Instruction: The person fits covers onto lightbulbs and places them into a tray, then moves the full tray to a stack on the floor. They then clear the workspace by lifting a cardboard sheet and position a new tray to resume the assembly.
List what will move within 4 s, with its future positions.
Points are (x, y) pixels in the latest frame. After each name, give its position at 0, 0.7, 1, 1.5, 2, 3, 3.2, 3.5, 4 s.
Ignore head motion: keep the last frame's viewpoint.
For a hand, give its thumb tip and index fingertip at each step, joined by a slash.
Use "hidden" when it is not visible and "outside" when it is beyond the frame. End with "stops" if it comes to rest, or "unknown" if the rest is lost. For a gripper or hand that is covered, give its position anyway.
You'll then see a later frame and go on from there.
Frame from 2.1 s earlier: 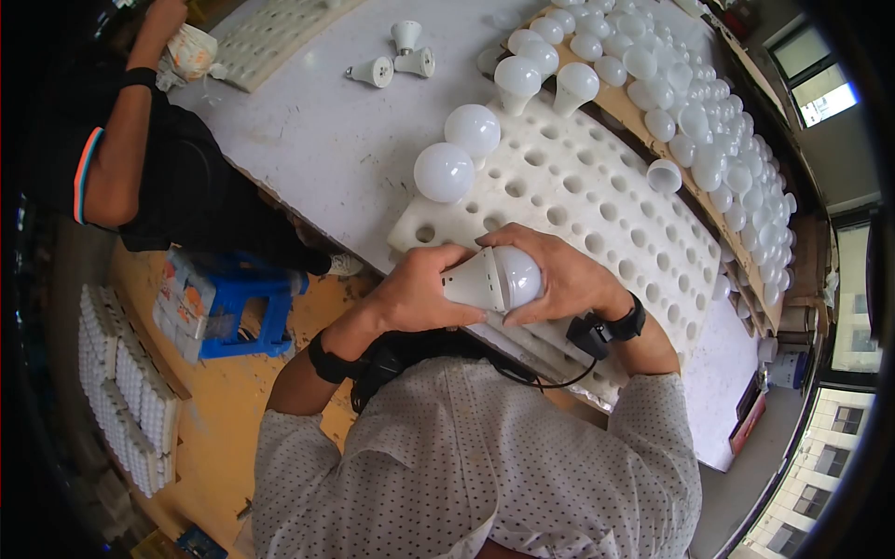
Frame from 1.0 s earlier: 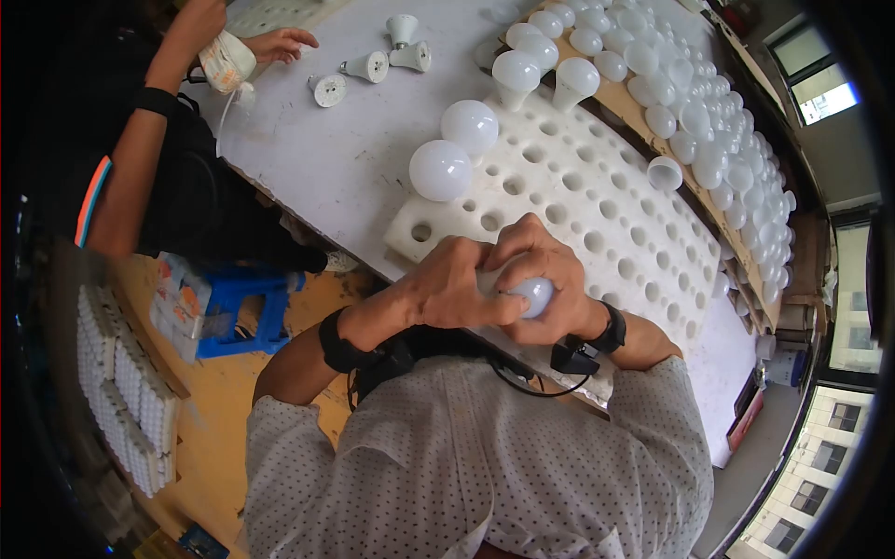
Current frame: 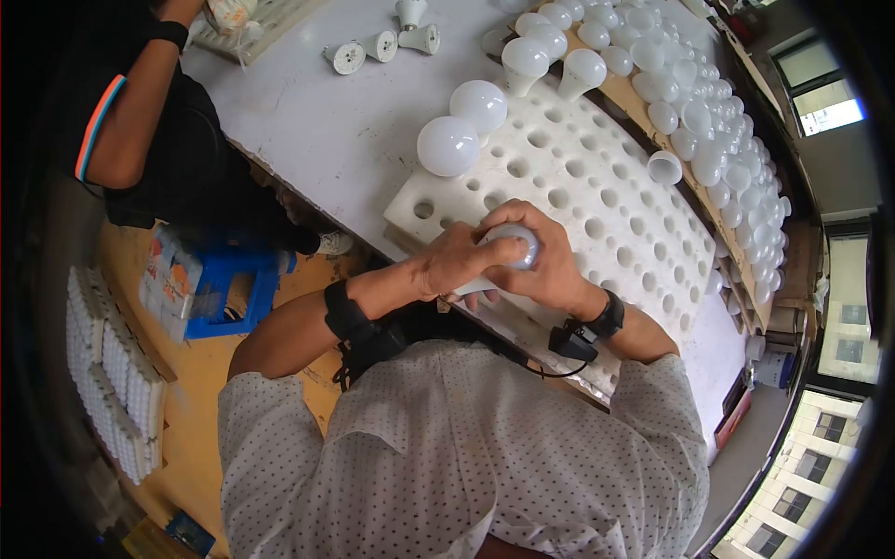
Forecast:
white LED light bulb: (501, 254) (522, 240) (595, 171) (619, 100) stops
white LED bulb base: (345, 57) (345, 57) (345, 57) (345, 57) (345, 57) (500, 246) (506, 253) (499, 257) (495, 273)
frosted dome bulb cover: (664, 168) (664, 168) (664, 168) (659, 178) (653, 187) (577, 234) (566, 243) (553, 253) (529, 279)
left hand: (526, 256)/(507, 265) (501, 190)/(547, 239) (516, 219)/(538, 257) (346, 120)/(355, 106) (321, 68)/(334, 44) (512, 294)/(514, 245) (518, 294)/(522, 247) (511, 297)/(512, 252) (508, 310)/(494, 269)
right hand: (497, 276)/(493, 231) (523, 275)/(540, 182) (584, 191)/(609, 136) (654, 136)/(674, 119) (649, 201)/(670, 175) (566, 279)/(568, 201) (551, 290)/(555, 209) (536, 301)/(535, 215) (509, 313)/(510, 236)

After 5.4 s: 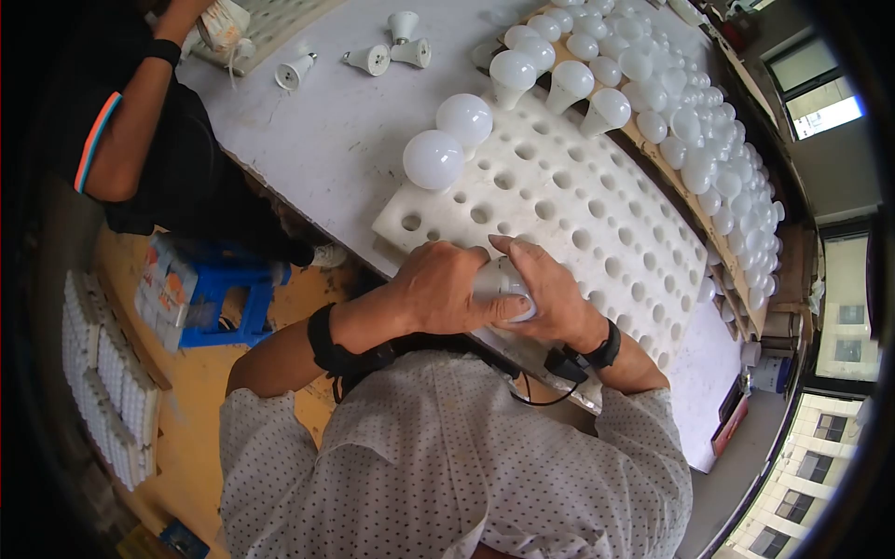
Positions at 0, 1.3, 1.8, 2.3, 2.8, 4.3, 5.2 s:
white LED bulb base: (488, 284) (497, 263) (573, 139) (544, 122) stops
frosted dome bulb cover: (519, 291) (523, 255) (601, 126) (558, 97) stops
white LED bulb base: (292, 73) (292, 73) (292, 73) (292, 73) (292, 73) (484, 267) (477, 284)
frosted dome bulb cover: (652, 126) (652, 126) (652, 126) (652, 126) (653, 137) (538, 261) (510, 292)
left hand: (515, 310)/(489, 264) (530, 292)/(504, 261) (445, 237)/(444, 208) (280, 105)/(282, 77) (287, 96)/(299, 73) (488, 310)/(488, 270) (481, 317)/(474, 278)
right hand: (495, 312)/(502, 236) (498, 292)/(528, 210) (576, 147)/(615, 101) (651, 122)/(666, 109) (643, 138)/(666, 118) (524, 306)/(523, 227) (491, 316)/(485, 249)

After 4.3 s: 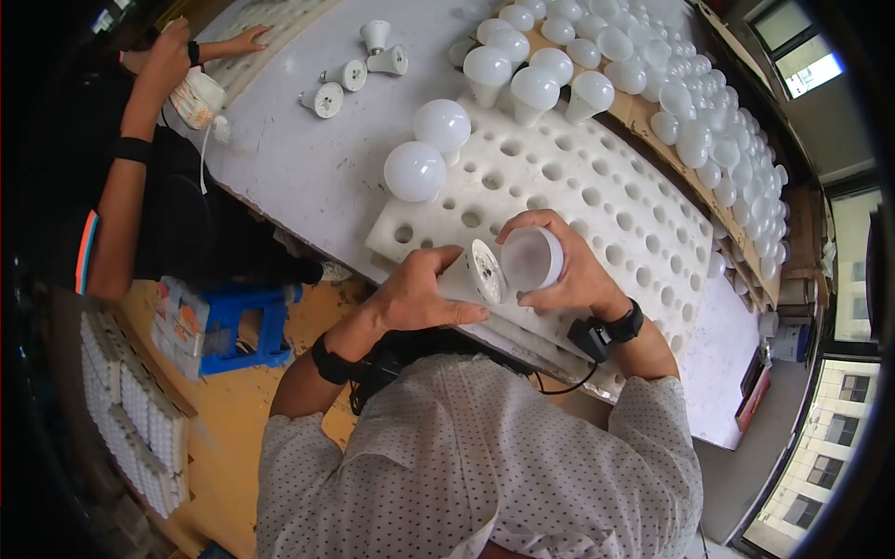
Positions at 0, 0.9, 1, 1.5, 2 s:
white LED bulb base: (473, 274) (472, 289) (476, 293) (491, 262) (568, 138)
frosted dome bulb cover: (531, 259) (508, 292) (511, 297) (527, 245) (580, 116)
left hand: (483, 315)/(482, 274) (479, 322)/(469, 282) (484, 323)/(476, 283) (500, 267)/(498, 273) (328, 184)/(336, 170)
right hand: (520, 307)/(510, 228) (489, 320)/(474, 254) (483, 317)/(473, 258) (516, 267)/(534, 203) (632, 109)/(650, 88)

